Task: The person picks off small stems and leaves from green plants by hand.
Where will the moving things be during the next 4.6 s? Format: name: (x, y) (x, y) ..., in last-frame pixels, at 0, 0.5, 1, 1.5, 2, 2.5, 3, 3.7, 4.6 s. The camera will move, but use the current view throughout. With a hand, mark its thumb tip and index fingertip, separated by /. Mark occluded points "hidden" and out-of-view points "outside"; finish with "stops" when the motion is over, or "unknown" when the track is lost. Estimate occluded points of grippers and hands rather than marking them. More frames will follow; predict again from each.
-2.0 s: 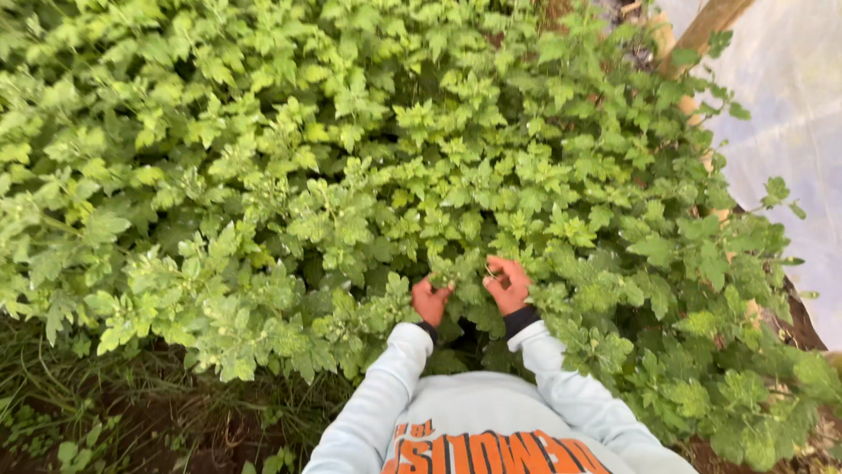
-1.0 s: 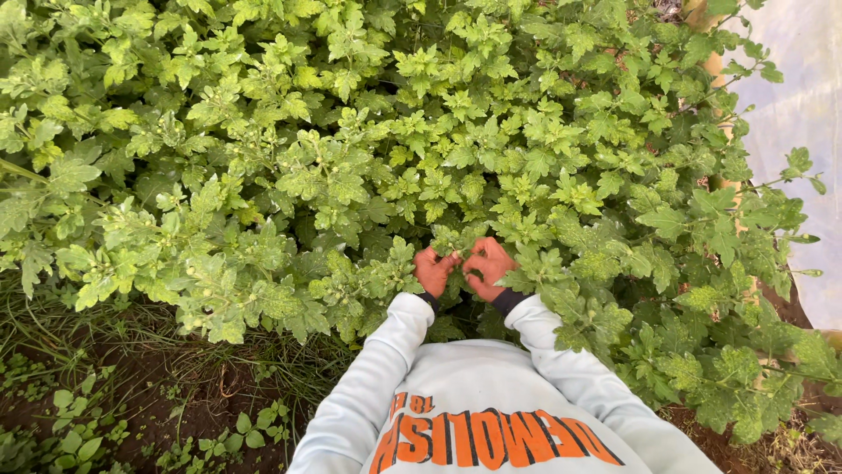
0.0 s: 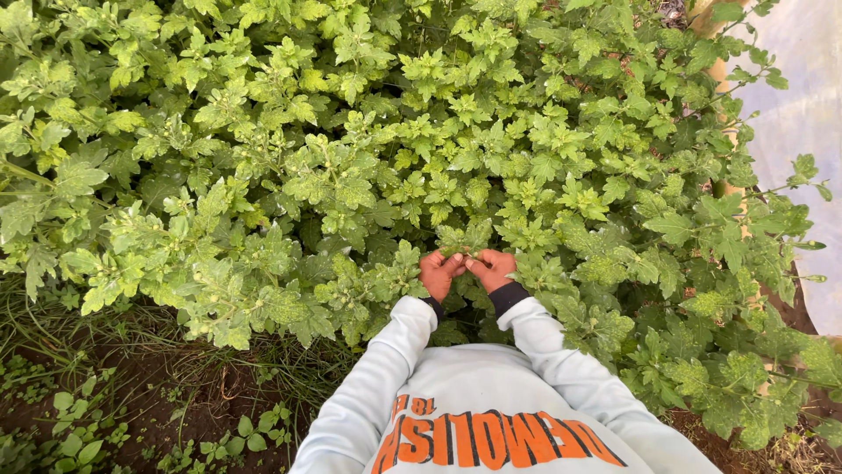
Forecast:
leafy green stem with buds: (464, 246) (462, 244) (464, 246) (463, 254) (452, 267) (448, 263) (447, 260) (445, 263) (439, 264)
left hand: (463, 260)/(465, 256) (457, 259)/(458, 255) (459, 261)/(461, 261) (459, 266)/(460, 268) (446, 272)/(448, 272) (441, 269)/(445, 268) (426, 263)/(429, 267) (424, 266)/(424, 271) (416, 271)/(418, 275)
right hand: (470, 268)/(477, 274) (469, 268)/(471, 266) (470, 270)/(473, 264) (477, 270)/(477, 270) (462, 276)/(456, 266) (461, 268)/(463, 261) (480, 277)/(484, 275) (470, 276)/(472, 279) (453, 282)/(468, 294)

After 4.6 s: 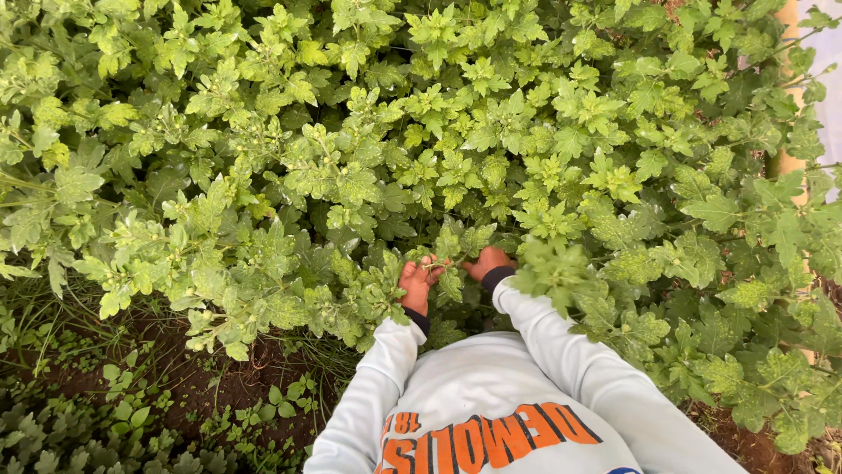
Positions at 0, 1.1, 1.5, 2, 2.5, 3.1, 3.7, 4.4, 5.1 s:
leafy green stem with buds: (454, 253) (454, 255) (453, 258) (452, 256) (453, 256) (458, 262) (470, 244) (468, 208) hidden
green shoot with lobed leaves: hidden hidden hidden hidden hidden hidden hidden (505, 113) (507, 165)
left hand: (430, 261)/(431, 265) (429, 264)/(427, 272) (431, 269)/(429, 276) (427, 268)/(425, 276) (430, 270)/(429, 277) (440, 282)/(439, 286) (447, 263)/(448, 255) (497, 266)/(501, 265) (508, 199)/(500, 179)
right hand: (468, 272)/(484, 284) (465, 269)/(486, 264) (478, 268)/(486, 264) (468, 268)/(488, 252) (469, 273)/(485, 275) (471, 266)/(486, 258) (498, 256)/(499, 248) (505, 137)/(527, 132) (514, 200)/(518, 192)

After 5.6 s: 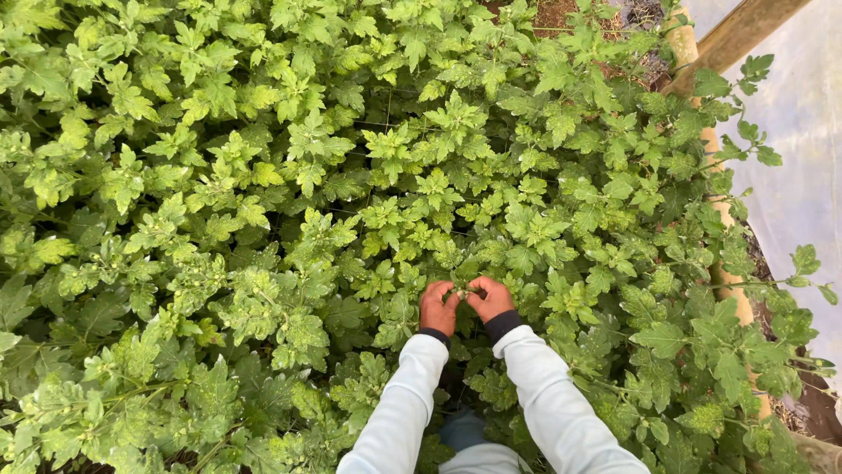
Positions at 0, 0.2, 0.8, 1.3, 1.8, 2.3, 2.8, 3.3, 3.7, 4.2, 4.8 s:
green shoot with lobed leaves: (460, 274) (462, 274) (458, 277) (456, 279) (452, 274) (448, 262) (439, 265) (444, 282) (447, 289) (457, 286) (462, 264)
left hand: (461, 301)/(456, 294) (462, 300)/(457, 295) (461, 298)/(457, 295) (459, 299)/(456, 296) (450, 297)/(450, 300) (447, 290)/(443, 279) (441, 297)/(433, 284) (448, 306)/(447, 305) (444, 304)/(446, 300) (449, 300)/(453, 298) (437, 289)/(435, 280)
right hand: (470, 301)/(471, 295) (472, 301)/(473, 298) (478, 288)/(473, 279) (470, 295)/(463, 288) (475, 307)/(476, 300) (466, 285)/(467, 283) (452, 286)/(458, 284) (465, 294)/(461, 299) (462, 306)/(442, 286) (460, 295)/(460, 283) (466, 283)/(469, 283)

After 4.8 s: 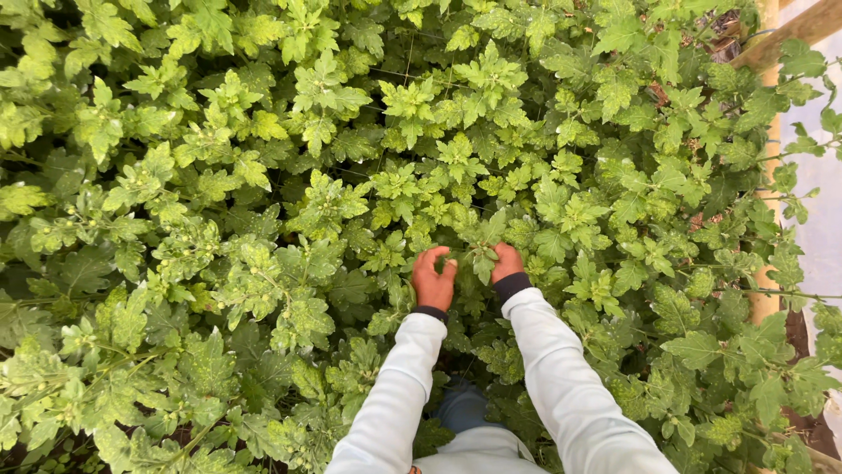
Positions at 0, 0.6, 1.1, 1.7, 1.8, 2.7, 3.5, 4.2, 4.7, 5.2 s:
light green leafy shoot: (568, 217) (568, 217) (568, 217) (568, 217) (568, 217) (568, 217) (526, 237) (521, 251) stops
left hand: (453, 270)/(451, 260) (472, 260)/(475, 258) (473, 272)/(475, 273) (473, 275)/(473, 276) (473, 280)/(473, 281) (462, 269)/(460, 275) (524, 277)/(509, 255) (510, 275)/(513, 270) stops
right hand: (481, 261)/(485, 262) (479, 270)/(481, 262) (481, 269)/(483, 258) (483, 279)/(477, 255) (488, 285)/(477, 257) (523, 257)/(521, 252) (537, 269)/(536, 271) (549, 270)/(553, 266) (533, 279)/(535, 277) (546, 272)/(541, 272)

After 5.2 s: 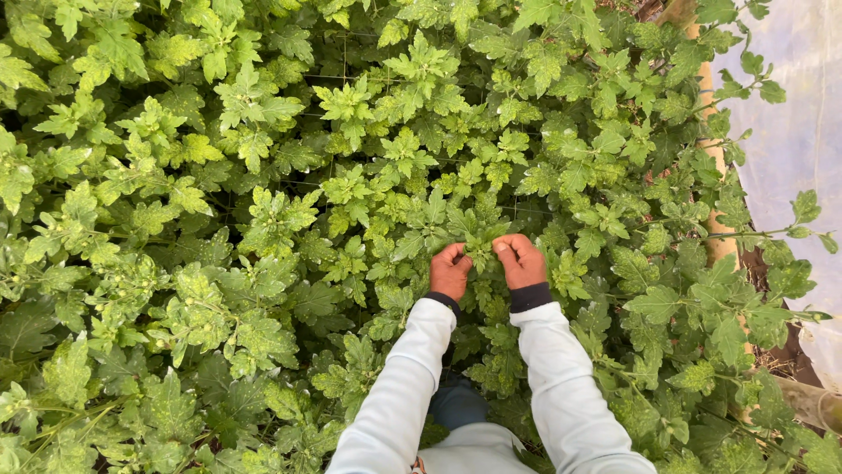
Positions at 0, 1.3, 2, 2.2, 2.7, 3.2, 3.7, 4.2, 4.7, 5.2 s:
left hand: (473, 264)/(477, 257) (471, 259)/(473, 263) (480, 258)/(477, 265) (480, 259)/(479, 264) (476, 252)/(471, 241) (483, 256)/(479, 254) (478, 256)/(475, 257) (480, 252)/(472, 260) (475, 263)/(472, 274) (477, 270)/(471, 277)
right hand: (501, 252)/(497, 252) (488, 250)/(490, 260) (494, 257)/(494, 252) (495, 258)/(494, 255) (496, 254)/(495, 252) (492, 254)/(491, 254) (489, 255)/(488, 254) (486, 257)/(483, 258) (484, 264)/(479, 266) (485, 269)/(482, 267)

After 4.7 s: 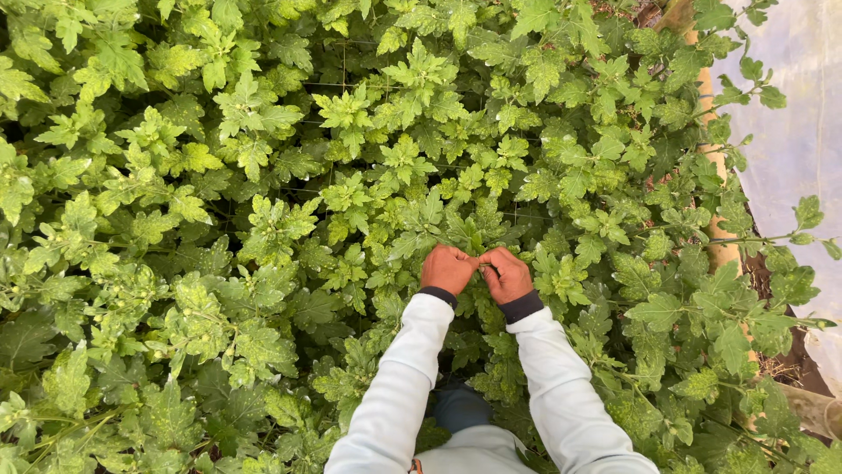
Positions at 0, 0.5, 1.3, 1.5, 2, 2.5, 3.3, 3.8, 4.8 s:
light green leafy shoot: (476, 241) (478, 242) (480, 242) (488, 232) (506, 222) (506, 222) hidden hidden hidden
short budding leafy stem: hidden hidden hidden hidden hidden hidden (373, 369) (370, 382) (368, 401)
left hand: (476, 269)/(473, 281) (478, 277)/(472, 284) (476, 277)/(473, 283) (464, 267)/(465, 274) (460, 393)/(457, 401) outside outside (359, 428)/(353, 421) (370, 407)/(370, 402)
right hand: (485, 271)/(480, 272) (486, 275)/(484, 273) (489, 273)/(486, 271) (507, 260)/(506, 248) (458, 330)/(461, 331) (382, 436)/(365, 390) (397, 395)/(390, 382) (385, 398)/(383, 381) (375, 431)/(371, 414)

